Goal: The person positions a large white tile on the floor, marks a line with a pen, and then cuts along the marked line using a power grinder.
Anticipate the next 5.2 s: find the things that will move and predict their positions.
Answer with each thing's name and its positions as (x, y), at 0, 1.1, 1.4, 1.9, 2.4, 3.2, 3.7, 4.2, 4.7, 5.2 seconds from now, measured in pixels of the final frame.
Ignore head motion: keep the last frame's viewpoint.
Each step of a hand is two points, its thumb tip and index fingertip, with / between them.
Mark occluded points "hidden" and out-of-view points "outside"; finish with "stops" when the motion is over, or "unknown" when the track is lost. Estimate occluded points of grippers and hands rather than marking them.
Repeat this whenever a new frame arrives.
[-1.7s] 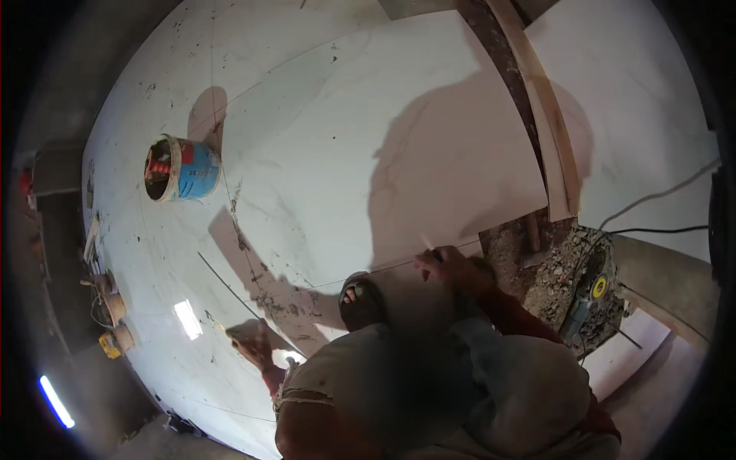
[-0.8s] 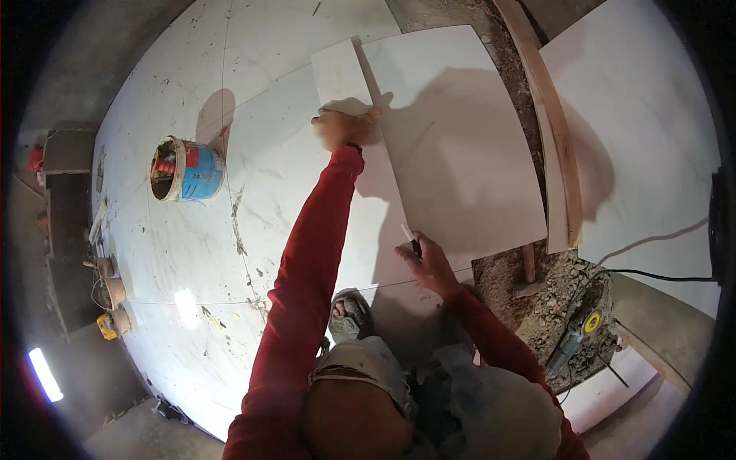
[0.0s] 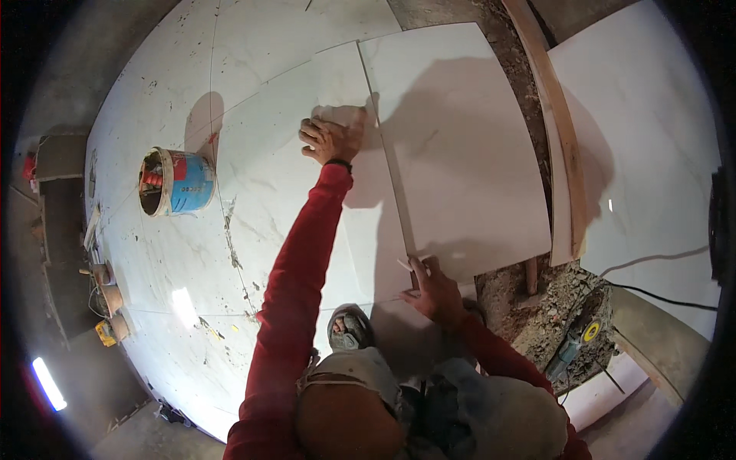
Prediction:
narrow white tile strip: (366, 167) (358, 147) (356, 147) (355, 154) (357, 154) (356, 152) (364, 170) (371, 183) (359, 174) (358, 158)
black and white marker pen: (407, 268) (417, 300) (416, 300) (416, 299) (417, 298) (420, 301) (420, 299) (425, 275) (417, 272) (431, 105)
left hand: (363, 119)/(312, 118) (324, 61)/(319, 58) (323, 61)/(317, 57) (308, 67)/(302, 65) (307, 63)/(302, 61) (315, 66)/(310, 62) (307, 73)/(301, 62) (372, 271)/(351, 224) (378, 295)/(372, 260) (397, 258)/(386, 201)
right hand: (406, 297)/(415, 254) (418, 309)/(422, 276) (418, 307)/(422, 275) (423, 310)/(424, 281) (419, 305)/(423, 287) (424, 307)/(424, 286) (427, 302)/(428, 285) (424, 289)/(429, 270) (424, 284)/(428, 263) (424, 106)/(423, 104)

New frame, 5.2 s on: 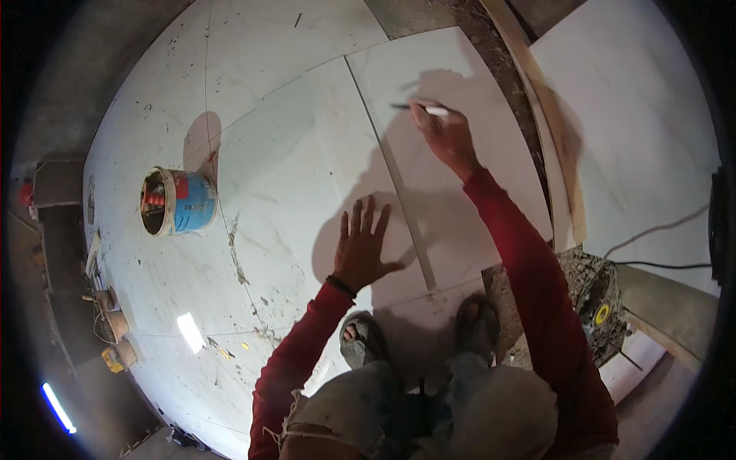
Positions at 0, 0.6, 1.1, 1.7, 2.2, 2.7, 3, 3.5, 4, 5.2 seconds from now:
narrow white tile strip: (357, 167) (347, 158) (353, 165) hidden hidden (348, 178) (350, 180) (357, 196) (451, 132) (580, 107)
black and white marker pen: (423, 109) (357, 63) (400, 170) (419, 217) (444, 112) (500, 123) (427, 241) (415, 227) (514, 173) hidden
right hand: (417, 110)/(415, 108) (356, 65)/(353, 59) (402, 176)/(399, 163) (421, 225)/(418, 210) (441, 114)/(441, 110) (492, 135)/(492, 154) (417, 257)/(424, 263) (398, 248)/(413, 253) (499, 166)/(504, 177) (652, 387)/(677, 340)

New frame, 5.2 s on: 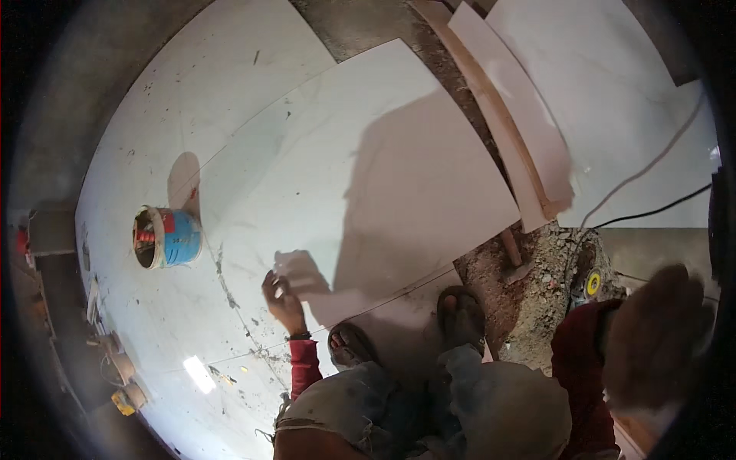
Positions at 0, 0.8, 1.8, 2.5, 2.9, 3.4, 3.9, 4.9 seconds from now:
large white marble-look tile: (351, 178) (351, 178) (361, 158) (364, 139) (369, 128) (380, 131) (385, 138) (365, 141)
blue angle grinder: (584, 293) (584, 293) (584, 293) (584, 293) (584, 293) (584, 293) (584, 293) (592, 318)
left hand: (282, 279)/(273, 273) (298, 290)/(282, 283) (275, 278)/(285, 287) (285, 228)/(295, 232) (299, 218)/(297, 223) (308, 220)/(308, 220) (320, 219)/(314, 215) (535, 262)/(506, 262)
right hand: (639, 332)/(650, 264) (542, 148)/(527, 139) (493, 150)/(494, 166) (514, 130)/(518, 127) (509, 107)/(515, 101) (506, 103)/(520, 121) (487, 209)/(492, 222) (573, 327)/(592, 319)

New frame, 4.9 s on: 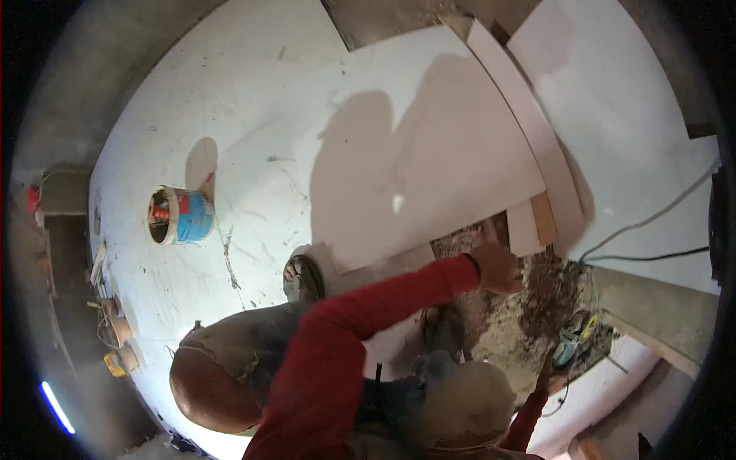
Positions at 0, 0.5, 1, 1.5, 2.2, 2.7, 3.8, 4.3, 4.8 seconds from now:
blue angle grinder: (570, 347) (691, 285) (448, 79) (368, 55) (333, 36) (332, 38) (335, 38) (332, 42) (343, 42)
left hand: (518, 285)/(492, 280) (634, 302)/(608, 298) (466, 121)/(466, 144) (416, 111)/(406, 133) (342, 60)/(343, 73) (340, 61)/(342, 60) (339, 58)/(340, 63) (333, 65)/(334, 62) (346, 63)/(346, 65)
right hand: (552, 352)/(573, 348) (674, 312)/(671, 261) (507, 87)/(477, 99) (444, 79)/(418, 89) (335, 88)/(358, 81) (332, 82)/(358, 77) (330, 81)/(358, 79) (326, 84)/(350, 82) (338, 84)/(362, 86)

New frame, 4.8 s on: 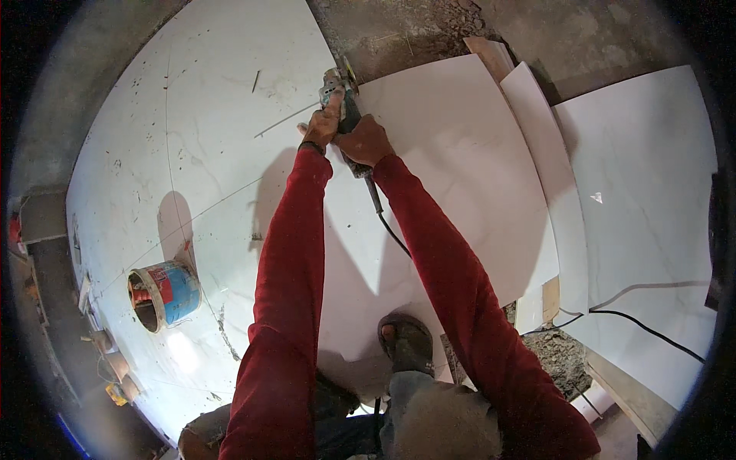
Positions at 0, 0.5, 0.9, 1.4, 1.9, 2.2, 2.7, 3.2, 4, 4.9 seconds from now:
blue angle grinder: (345, 109) (340, 112) (348, 114) (341, 115) (345, 120) (346, 120) (345, 123) (347, 126) (348, 131) (350, 137)
left hand: (336, 96)/(335, 92) (330, 104)/(330, 90) (339, 107)/(338, 92) (331, 106)/(332, 95) (334, 107)/(333, 98) (337, 113)/(336, 96) (337, 116)/(337, 102) (338, 115)/(335, 108) (340, 121)/(339, 108) (346, 126)/(337, 124)
right hand: (328, 138)/(358, 133) (321, 142)/(350, 135) (330, 144)/(354, 142) (322, 146)/(354, 138) (325, 149)/(358, 139) (327, 151)/(361, 142) (327, 155)/(359, 145) (328, 157)/(363, 146) (332, 163)/(362, 157) (334, 171)/(365, 160)

